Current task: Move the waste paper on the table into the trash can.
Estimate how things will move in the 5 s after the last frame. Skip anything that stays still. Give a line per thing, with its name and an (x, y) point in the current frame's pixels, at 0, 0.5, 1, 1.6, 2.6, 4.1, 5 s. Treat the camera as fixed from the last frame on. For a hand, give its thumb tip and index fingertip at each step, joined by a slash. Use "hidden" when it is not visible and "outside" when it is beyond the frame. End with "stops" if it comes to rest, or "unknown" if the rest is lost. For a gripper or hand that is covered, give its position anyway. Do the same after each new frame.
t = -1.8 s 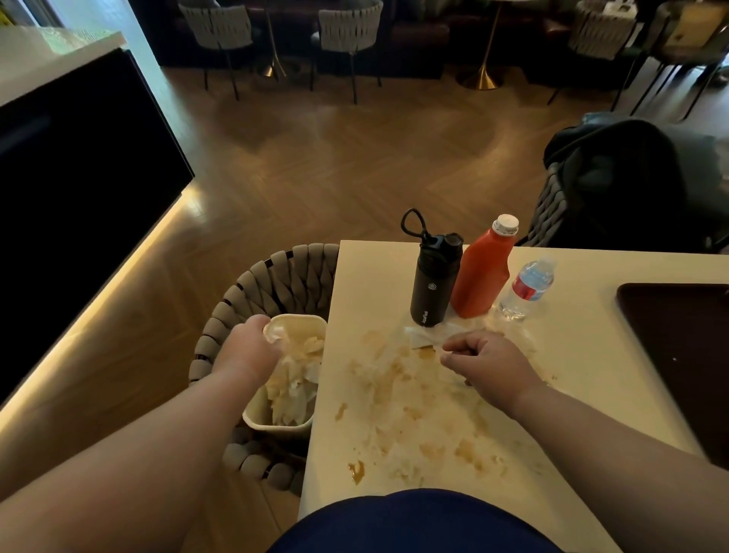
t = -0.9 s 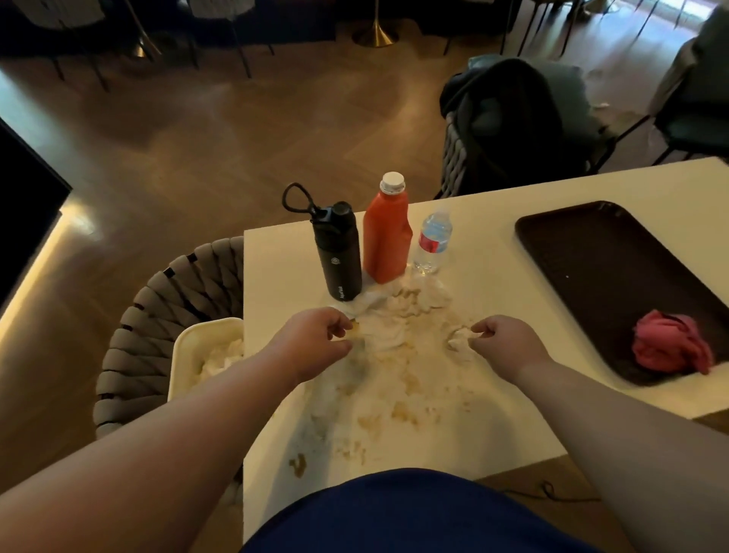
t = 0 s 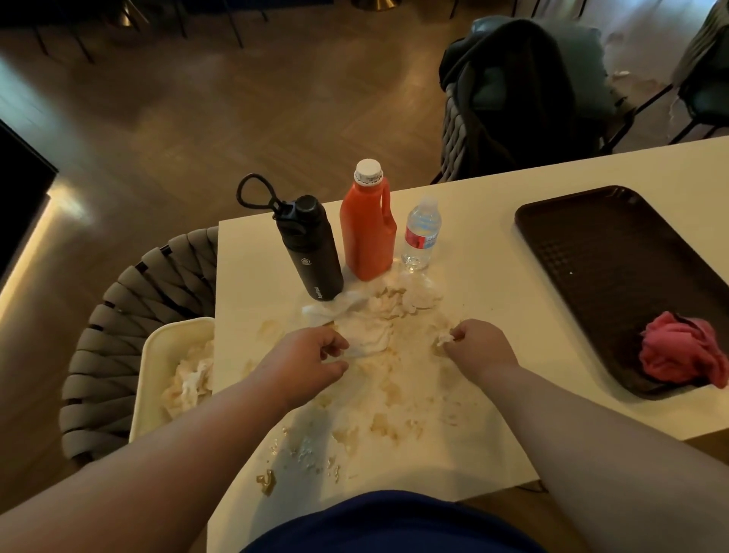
crumpled stained tissue wad: (443, 339) (450, 319) (417, 305) (345, 327) (141, 381) hidden hidden
long folded white tissue: (330, 308) (330, 308) (330, 308) (330, 308) (330, 308) (330, 308) (307, 332)
left hand: (347, 360)/(349, 344) (377, 341)/(377, 324) (429, 338)/(426, 304) (331, 320)/(346, 311) (123, 396)/(117, 384) (287, 375)/(286, 347) (317, 354)/(302, 298)
right hand: (447, 344)/(451, 347) (462, 315)/(464, 322) (423, 303)/(423, 309) (338, 377)/(347, 310) (244, 382)/(254, 333) (356, 293)/(348, 278) (332, 307)/(327, 309)

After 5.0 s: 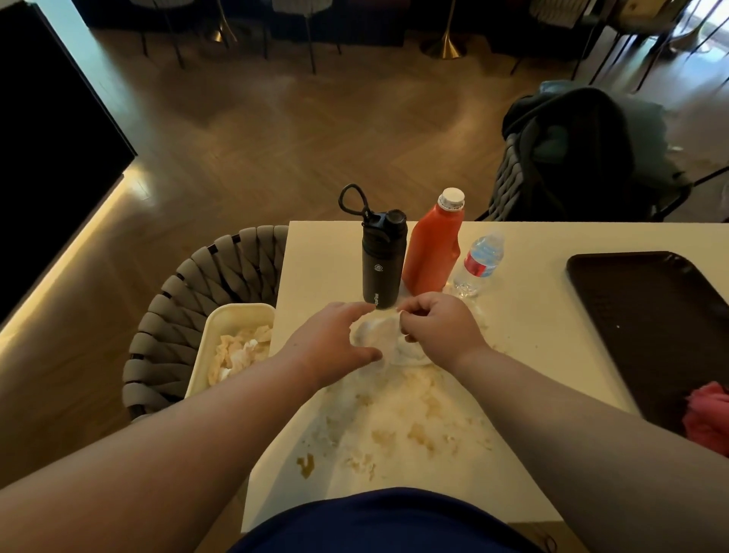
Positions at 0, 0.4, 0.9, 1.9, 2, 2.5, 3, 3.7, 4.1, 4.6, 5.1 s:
long folded white tissue: (377, 330) (381, 339) (339, 344) (330, 342) (330, 341) (311, 340) (219, 339) (210, 358) hidden hidden hidden
flat white napkin: (411, 352) (411, 352) (411, 352) (406, 343) (401, 342) (350, 337) (351, 341) (331, 333) (291, 341) (244, 359) (237, 362)
left hand: (385, 351)/(375, 299) (371, 336)/(376, 334) (324, 332)/(338, 333) (319, 339)/(326, 338) (317, 337)/(326, 337) (302, 336)/(313, 335) (218, 346)/(211, 327) (329, 354)/(322, 307) (286, 342)/(290, 340) (262, 380)/(239, 329) (339, 338)/(343, 337)
right hand: (403, 311)/(397, 313) (398, 335)/(394, 319) (436, 343)/(438, 327) (423, 350)/(425, 355) (417, 349)/(418, 353) (373, 339)/(369, 336) (379, 344)/(374, 341) (356, 336)/(351, 334) (353, 337)/(353, 326) (419, 344)/(420, 333) (456, 341)/(456, 332)

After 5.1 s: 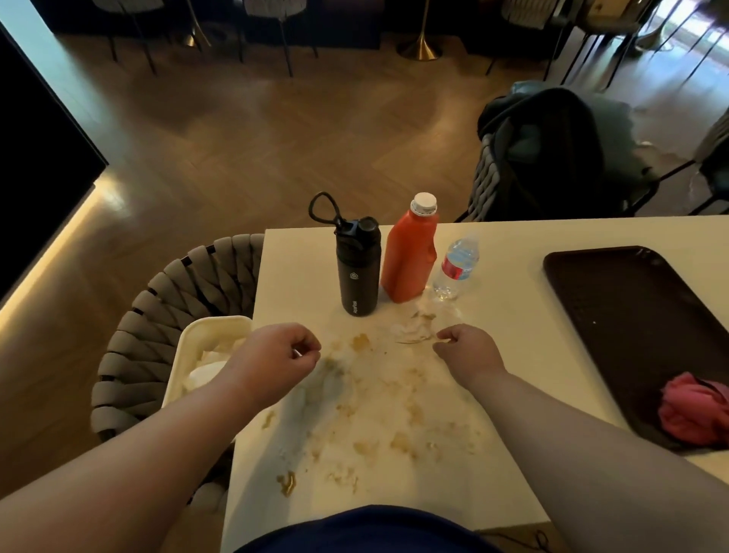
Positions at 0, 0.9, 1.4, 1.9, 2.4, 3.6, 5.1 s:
crumpled brown-stained tissue: (415, 328) (408, 327) (361, 321) (327, 345) (207, 345) hidden hidden
crumpled white tissue: (447, 316) (447, 316) (447, 316) (447, 316) (447, 316) (430, 327) (203, 375)
left hand: (316, 350)/(320, 350) (315, 380)/(320, 381) (321, 356)/(319, 349) (321, 341)/(323, 333) (199, 354)/(198, 352) (259, 386)/(252, 365) (179, 377)/(180, 371)
right hand: (437, 346)/(437, 337) (414, 331)/(413, 330) (377, 327)/(376, 327) (346, 350)/(348, 335) (429, 343)/(428, 333) (451, 333)/(443, 318) (322, 363)/(322, 347)

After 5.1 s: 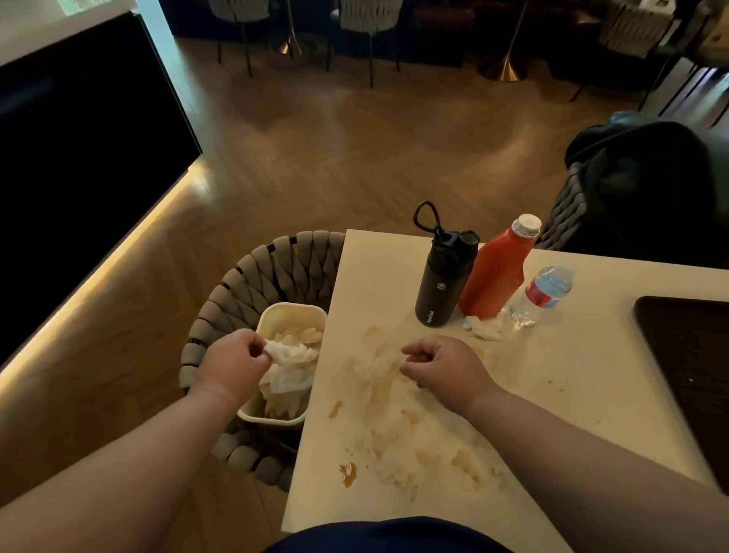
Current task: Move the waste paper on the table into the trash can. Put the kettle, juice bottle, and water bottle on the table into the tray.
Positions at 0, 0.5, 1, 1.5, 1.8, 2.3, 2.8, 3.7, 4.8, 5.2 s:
black kettle flask with loop handle: (444, 279) (444, 279) (444, 279) (444, 279) (444, 279) (444, 279) (444, 279) (444, 279) (449, 275) (453, 292)
small crumpled tissue: (484, 327) (484, 327) (484, 327) (452, 325) (391, 336) (359, 357) (278, 342) hidden hidden hidden
left hand: (268, 351)/(269, 346) (329, 348)/(324, 320) (361, 358)/(359, 338) (355, 367)/(353, 349) (352, 355)/(349, 340) (348, 354)/(349, 354) (282, 341)/(261, 322) (441, 360)/(429, 318) (472, 280)/(448, 252) (475, 298)/(455, 263)
right hand: (402, 364)/(401, 349) (461, 356)/(465, 346) (469, 350)/(471, 342) (459, 336)/(451, 337) (399, 349)/(403, 339) (375, 365)/(377, 346) (446, 386)/(446, 371) (488, 370)/(494, 336) (506, 356)/(520, 329) (499, 365)/(521, 335)

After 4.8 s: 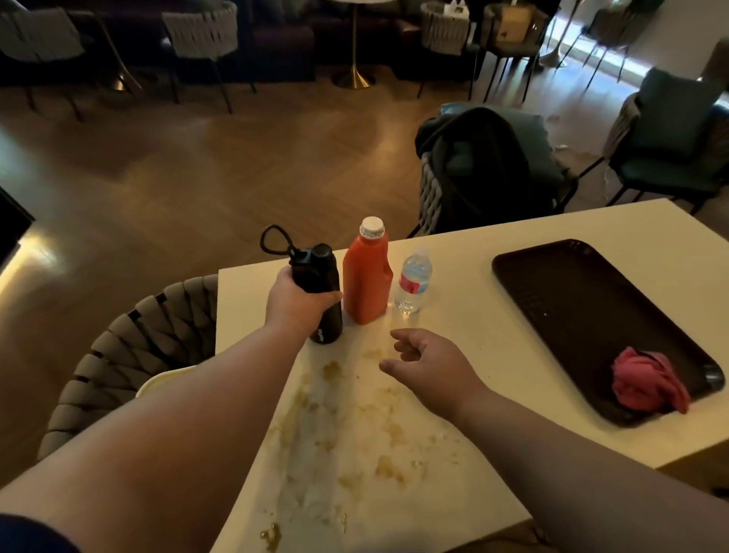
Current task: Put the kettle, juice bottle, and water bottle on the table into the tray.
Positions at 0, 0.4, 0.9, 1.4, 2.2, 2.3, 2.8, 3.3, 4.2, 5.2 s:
black kettle flask with loop handle: (320, 293) (324, 310) (432, 345) (560, 309) (574, 265) (576, 266) (570, 265) stops
orange juice bottle with white cap: (367, 274) (367, 274) (367, 274) (367, 274) (367, 274) (367, 274) (367, 274) (367, 274) (381, 313) (597, 310)
left hand: (339, 292)/(310, 271) (344, 310)/(316, 282) (456, 362)/(433, 311) (573, 326)/(528, 267) (542, 300)/(503, 259) (542, 301)/(501, 262) (465, 313)/(430, 285) (393, 257)/(342, 227) (397, 293)/(398, 278) (541, 286)/(513, 250)
right hand: (381, 358)/(392, 326) (376, 370)/(393, 332) (412, 366)/(430, 328) (538, 320)/(563, 295) (556, 272)/(581, 256) (558, 276)/(585, 261) (454, 329)/(463, 305) (400, 327)/(410, 299) (422, 299)/(427, 276) (642, 289)/(629, 295)

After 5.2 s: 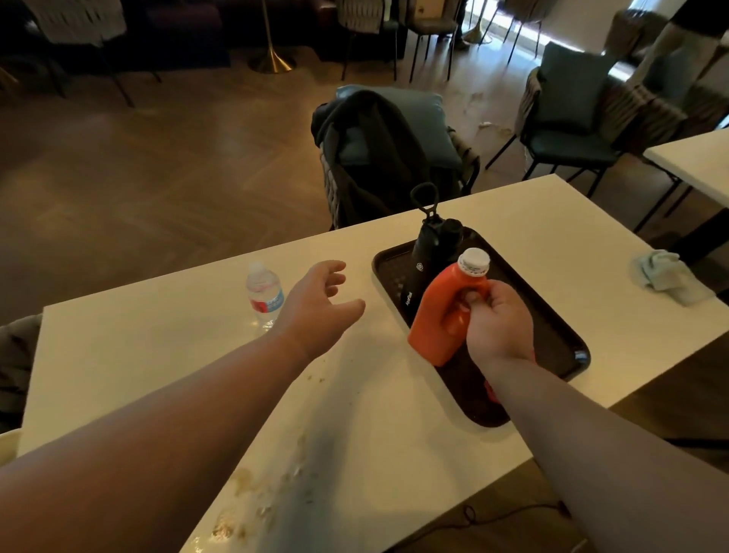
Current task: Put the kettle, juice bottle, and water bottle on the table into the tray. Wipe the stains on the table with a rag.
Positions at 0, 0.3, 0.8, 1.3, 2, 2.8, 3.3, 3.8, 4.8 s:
orange juice bottle with white cap: (448, 310) (452, 292) stops
small clear water bottle: (265, 296) (265, 296) (265, 296) (265, 296) (280, 313) (453, 353) (472, 336) stops
pink-red rag: (492, 390) (492, 390) (492, 390) (492, 390) (492, 390) (492, 390) (492, 390) (518, 363) (433, 434)
left hand: (368, 298)/(343, 258) (395, 296)/(370, 253) (336, 315)/(322, 318) (277, 285)/(236, 269) (293, 309)/(279, 288) (444, 371)/(422, 313) (461, 371)/(436, 316) (472, 365)/(446, 312) (401, 403)/(380, 355)
right hand: (475, 287)/(465, 295) (482, 270)/(473, 277) (463, 294)/(480, 292) (331, 359)/(344, 334) (296, 347)/(323, 311) (430, 359)/(453, 338) (459, 339)/(479, 326) (505, 356)/(519, 346) (440, 389)/(433, 392)

